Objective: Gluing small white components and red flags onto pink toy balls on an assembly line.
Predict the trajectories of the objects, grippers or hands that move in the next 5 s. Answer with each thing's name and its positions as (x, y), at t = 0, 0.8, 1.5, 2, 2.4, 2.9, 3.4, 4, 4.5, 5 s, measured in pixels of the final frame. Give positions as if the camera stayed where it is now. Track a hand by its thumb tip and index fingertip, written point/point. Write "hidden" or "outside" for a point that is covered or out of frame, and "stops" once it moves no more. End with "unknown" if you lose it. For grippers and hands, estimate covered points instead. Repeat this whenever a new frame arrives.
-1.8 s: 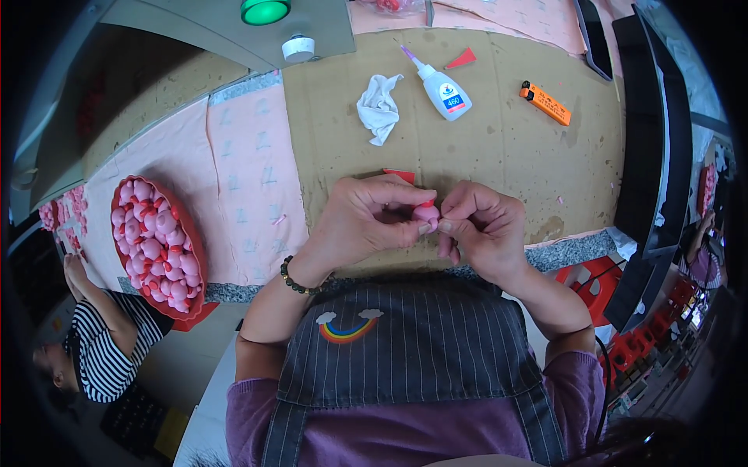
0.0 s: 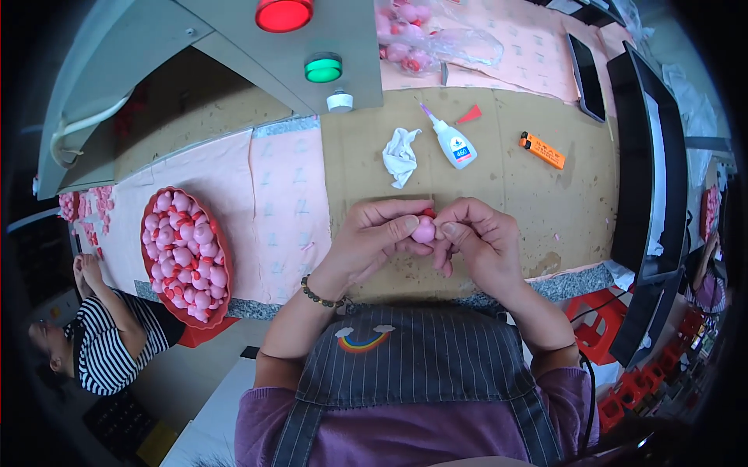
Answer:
pink toy figure with red feet: (423, 229) (410, 225) (411, 218) (410, 217) (406, 211) (401, 207) (407, 219) (429, 240) (429, 248) (427, 249)
crumpled white tissue: (400, 155) (396, 157) (415, 190) (437, 185) (415, 277) stops
red triangular piece: hidden hidden hidden hidden hidden hidden (434, 201) (409, 188) stops
left hand: (410, 220)/(427, 205) (388, 218)/(417, 199) (425, 232)/(416, 207) (419, 226)/(408, 210) (415, 219)/(401, 200) (412, 221)/(408, 195) (410, 222)/(411, 211) (425, 252)/(420, 234) (426, 260)/(420, 242) (424, 260)/(420, 241)
right hand: (445, 226)/(438, 229) (426, 163)/(413, 149) (418, 191)/(415, 188) (453, 183)/(444, 177) (430, 243)/(425, 234) (436, 209)/(440, 200) (434, 214)/(431, 201) (430, 250)/(434, 220) (430, 257)/(435, 231) (428, 260)/(434, 233)

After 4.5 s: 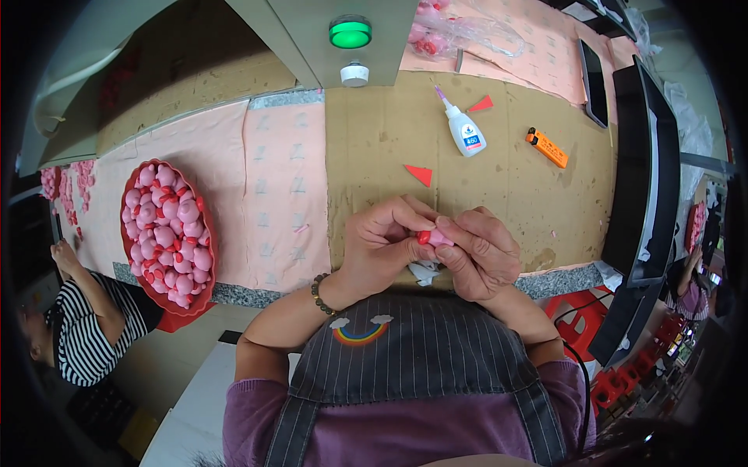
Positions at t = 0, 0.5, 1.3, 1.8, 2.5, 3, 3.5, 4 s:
pink toy figure with red feet: (436, 238) (435, 239) (432, 227) (403, 196) (413, 192) (420, 198) (422, 207) (418, 213)
red triangular piece: (421, 175) (421, 175) (421, 175) (431, 173) (445, 170) (436, 182) (430, 201) (432, 207)
left hand: (433, 250)/(426, 231) (432, 250)/(427, 230) (416, 220)/(433, 205) (368, 173)/(407, 177) (397, 180)/(417, 168) (411, 189)/(428, 182) (433, 225)/(430, 192) (432, 220)/(421, 205)
right hand: (436, 247)/(445, 221) (434, 250)/(444, 222) (445, 223)/(444, 206) (428, 198)/(438, 193) (459, 164)/(452, 155) (458, 180)/(452, 180) (447, 202)/(446, 200) (447, 205)/(443, 203)

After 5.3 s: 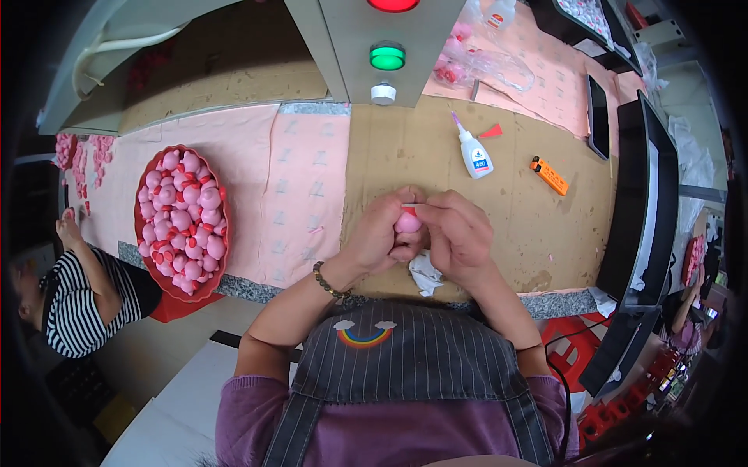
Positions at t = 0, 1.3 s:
red triangular piece: (410, 210) (451, 201)
right hand: (442, 208)/(438, 210) (464, 202)/(463, 200)

